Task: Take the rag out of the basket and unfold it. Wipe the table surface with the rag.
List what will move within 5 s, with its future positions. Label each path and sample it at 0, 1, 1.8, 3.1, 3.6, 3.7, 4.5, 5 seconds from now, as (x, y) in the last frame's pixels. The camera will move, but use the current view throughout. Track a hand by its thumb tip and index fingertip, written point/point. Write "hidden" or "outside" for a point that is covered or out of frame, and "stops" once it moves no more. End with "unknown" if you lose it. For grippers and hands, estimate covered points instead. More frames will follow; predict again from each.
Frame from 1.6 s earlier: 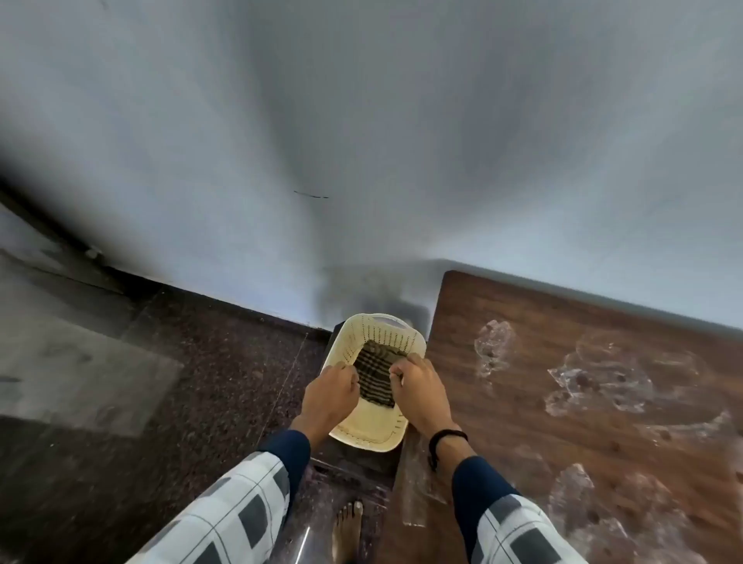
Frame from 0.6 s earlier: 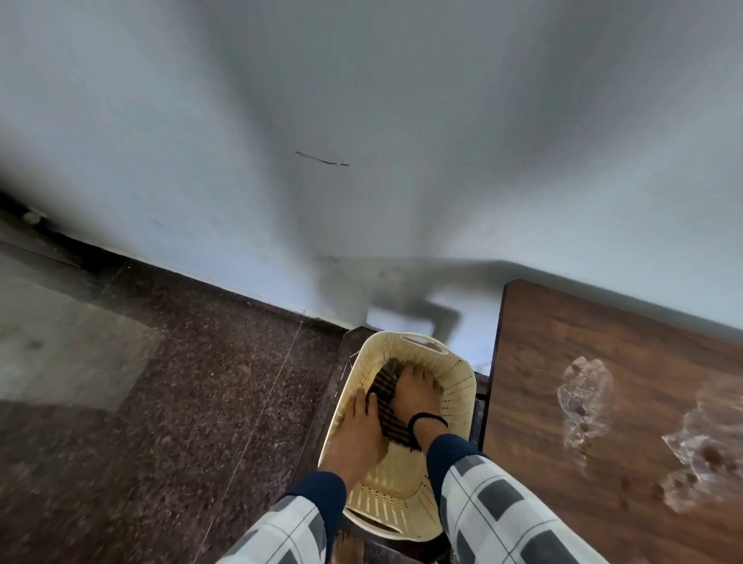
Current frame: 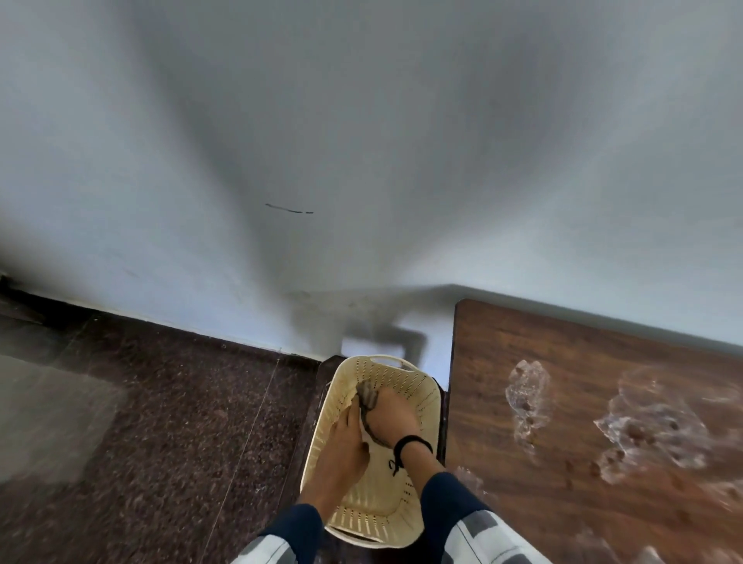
brown checkered rag: (368, 399) (567, 407) (501, 389) (527, 391) (536, 379) (533, 378) (505, 367) (498, 330)
left hand: (359, 441)/(355, 391) (538, 390)/(532, 383) (477, 345)/(475, 356) (516, 388)/(518, 353) (546, 400)/(527, 351) (543, 400)/(525, 355) (474, 371)/(463, 341) (536, 437)/(487, 372)
right hand: (372, 405)/(372, 409) (577, 380)/(585, 371) (520, 401)/(513, 377) (540, 394)/(529, 369) (552, 388)/(545, 366) (549, 398)/(538, 373) (520, 397)/(502, 371) (513, 352)/(502, 322)

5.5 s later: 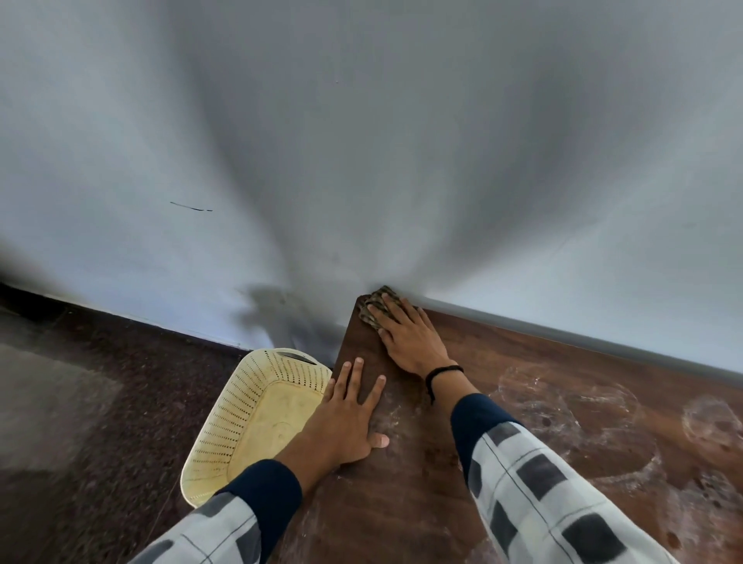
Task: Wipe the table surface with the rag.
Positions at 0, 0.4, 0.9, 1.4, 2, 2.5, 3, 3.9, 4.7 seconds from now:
brown checkered rag: (377, 306) (377, 306) (373, 328) (394, 318) (383, 318) (380, 323) (428, 341) (420, 321) (463, 329)
left hand: (390, 435)/(383, 372) (390, 434)/(382, 369) (391, 436)/(368, 358) (392, 434)/(358, 357) stops
right hand: (381, 328)/(372, 301) (381, 327)/(370, 301) (385, 350)/(369, 325) (402, 339)/(392, 312) (391, 343)/(380, 316) (390, 346)/(379, 320) (436, 366)/(427, 336) (420, 347)/(414, 318) (462, 352)/(459, 323)

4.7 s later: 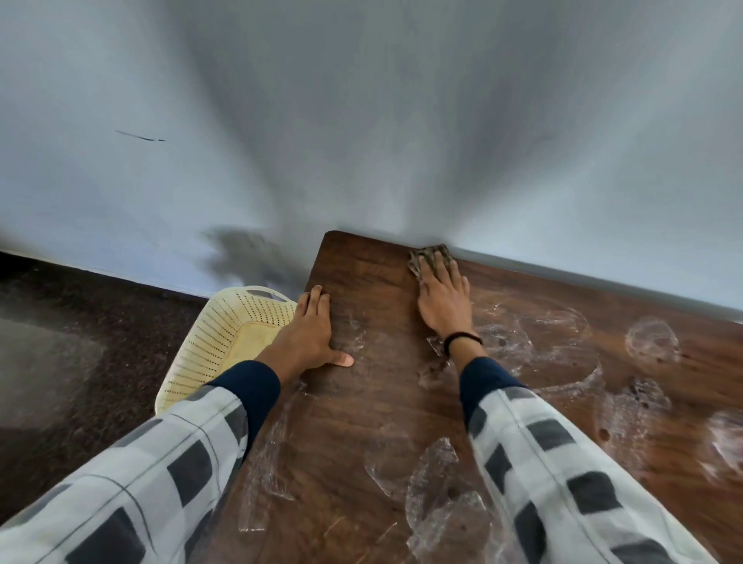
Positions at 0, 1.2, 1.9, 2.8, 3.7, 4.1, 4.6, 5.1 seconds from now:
brown checkered rag: (428, 261) (476, 271) (484, 292) (489, 299) (525, 298) (518, 307) (567, 304) (606, 299)
left hand: (353, 361)/(323, 288) (355, 363)/(325, 290) (353, 365)/(326, 291) (444, 398)/(420, 307) stops
right hand: (427, 283)/(425, 255) (479, 292)/(479, 263) (492, 311)/(482, 285) (498, 323)/(483, 296) (536, 320)/(522, 293) (528, 334)/(513, 306) (579, 325)/(565, 300) (613, 322)/(602, 294)

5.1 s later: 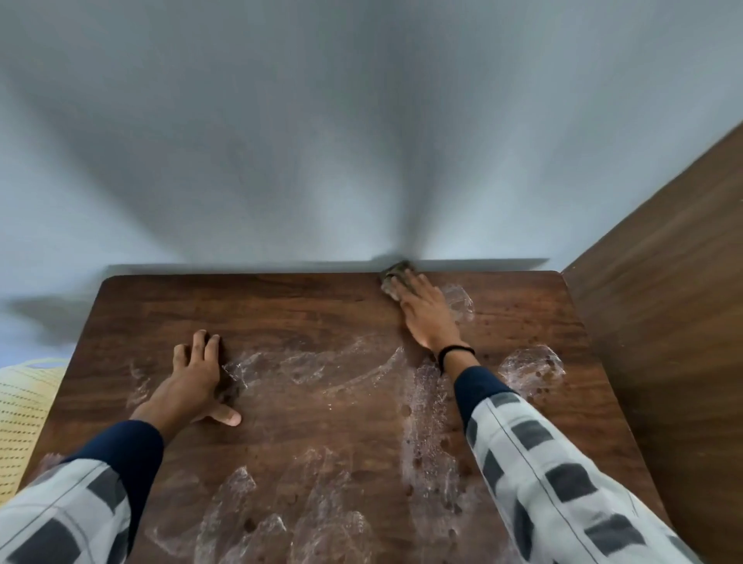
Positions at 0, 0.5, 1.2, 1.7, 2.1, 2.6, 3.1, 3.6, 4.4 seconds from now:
brown checkered rag: (398, 279) (418, 280) (397, 299) (421, 299) (429, 299) (442, 306) (445, 306) (444, 305) (490, 277)
left hand: (241, 428)/(210, 336) (242, 428)/(209, 336) (242, 428)/(211, 336) (242, 428)/(211, 336) (242, 428)/(211, 336) (242, 429)/(211, 336) (277, 413)/(258, 317) (371, 431)/(376, 336) (371, 430)/(375, 337)
right hand: (407, 299)/(396, 275) (423, 298)/(414, 274) (410, 318)/(393, 296) (436, 317)/(420, 291) (438, 323)/(427, 298) (450, 327)/(440, 303) (450, 326)/(443, 304) (447, 328)/(440, 304) (494, 294)/(486, 271)

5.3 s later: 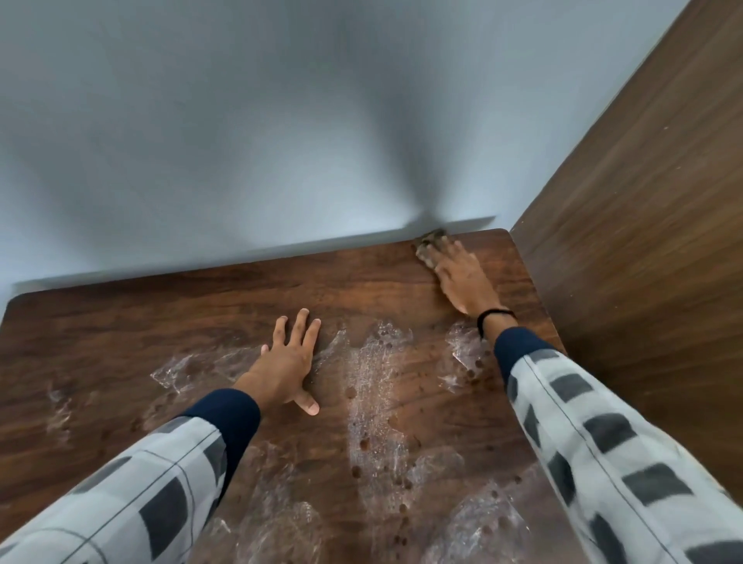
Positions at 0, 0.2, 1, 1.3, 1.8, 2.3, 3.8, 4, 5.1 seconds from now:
brown checkered rag: (432, 248) (408, 260) (479, 238) (438, 267) (450, 279) (433, 272) (477, 244) (453, 258) (476, 297)
right hand: (439, 264)/(427, 243) (410, 284)/(404, 257) (484, 257)/(479, 231) (436, 291)/(434, 262) (447, 303)/(444, 274) (432, 293)/(427, 270) (474, 264)/(475, 235) (462, 279)/(453, 254) (475, 326)/(476, 293)

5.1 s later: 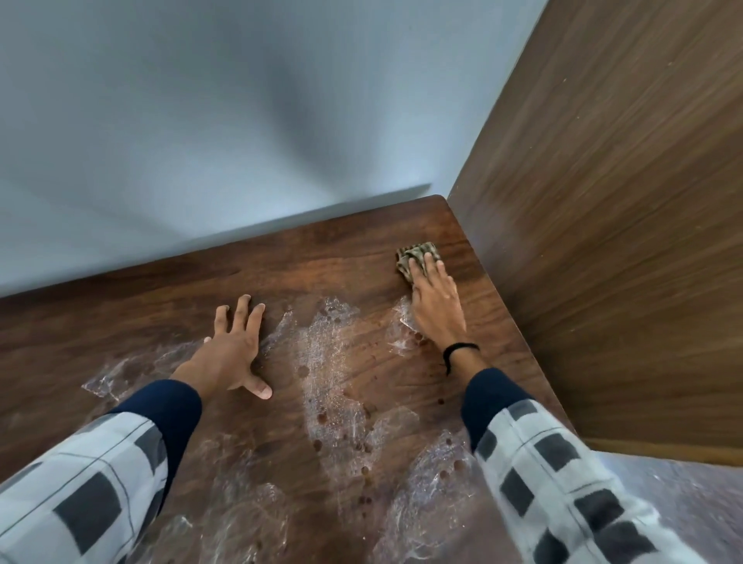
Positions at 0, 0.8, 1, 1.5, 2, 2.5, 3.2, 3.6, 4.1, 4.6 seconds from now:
brown checkered rag: (417, 262) (426, 263) (366, 294) (376, 282) (361, 274) (345, 269) (320, 294) (319, 292) (318, 292) (292, 297)
left hand: (268, 402)/(256, 306) (266, 403)/(256, 306) (267, 403)/(258, 306) (269, 402)/(258, 307) (268, 401)/(259, 306) (266, 403)/(256, 306) (267, 402)/(257, 306) (267, 405)/(256, 306) (170, 449)/(147, 345) (161, 458)/(143, 351)
right hand: (419, 290)/(417, 258) (428, 288)/(429, 255) (384, 319)/(370, 289) (389, 300)/(384, 273) (383, 293)/(364, 264) (363, 289)/(352, 260) (347, 312)/(325, 283) (338, 322)/(324, 287) (329, 321)/(321, 287) (305, 308)/(294, 285)

